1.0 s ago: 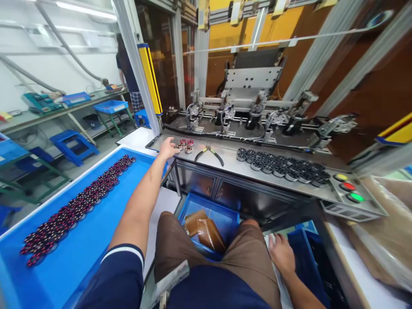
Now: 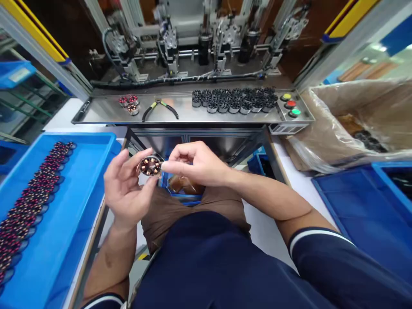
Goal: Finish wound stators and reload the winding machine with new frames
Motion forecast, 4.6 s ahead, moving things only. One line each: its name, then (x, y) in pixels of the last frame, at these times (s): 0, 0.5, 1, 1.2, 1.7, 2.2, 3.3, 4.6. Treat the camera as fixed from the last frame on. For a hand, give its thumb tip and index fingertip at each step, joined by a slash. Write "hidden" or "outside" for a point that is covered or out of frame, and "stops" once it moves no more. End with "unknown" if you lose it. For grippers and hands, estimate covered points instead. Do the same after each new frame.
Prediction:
copper-wound stator: (150, 166) (169, 168) (177, 164) (175, 163) (180, 170) (181, 170) (186, 174) (182, 171)
left hand: (162, 175)/(127, 149) (180, 177)/(150, 145) (186, 173)/(160, 142) (184, 172)/(161, 140) (192, 180)/(169, 144) (186, 180)/(166, 148) (197, 177)/(186, 161) (194, 176)/(182, 158)
right hand: (159, 163)/(173, 166) (201, 171)/(207, 175) (183, 184)/(186, 187) (191, 192)/(193, 192) (187, 168)/(194, 176) (204, 176)/(206, 162) (199, 174)/(202, 169) (202, 165)/(201, 173)

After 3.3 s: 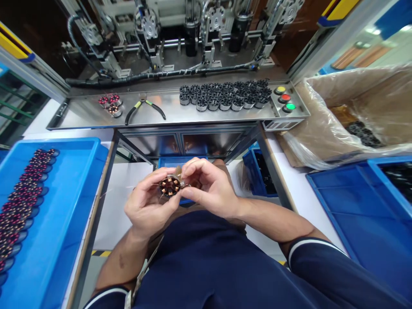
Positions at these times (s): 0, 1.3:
right hand: (180, 190)/(186, 180) (184, 180)/(186, 184)

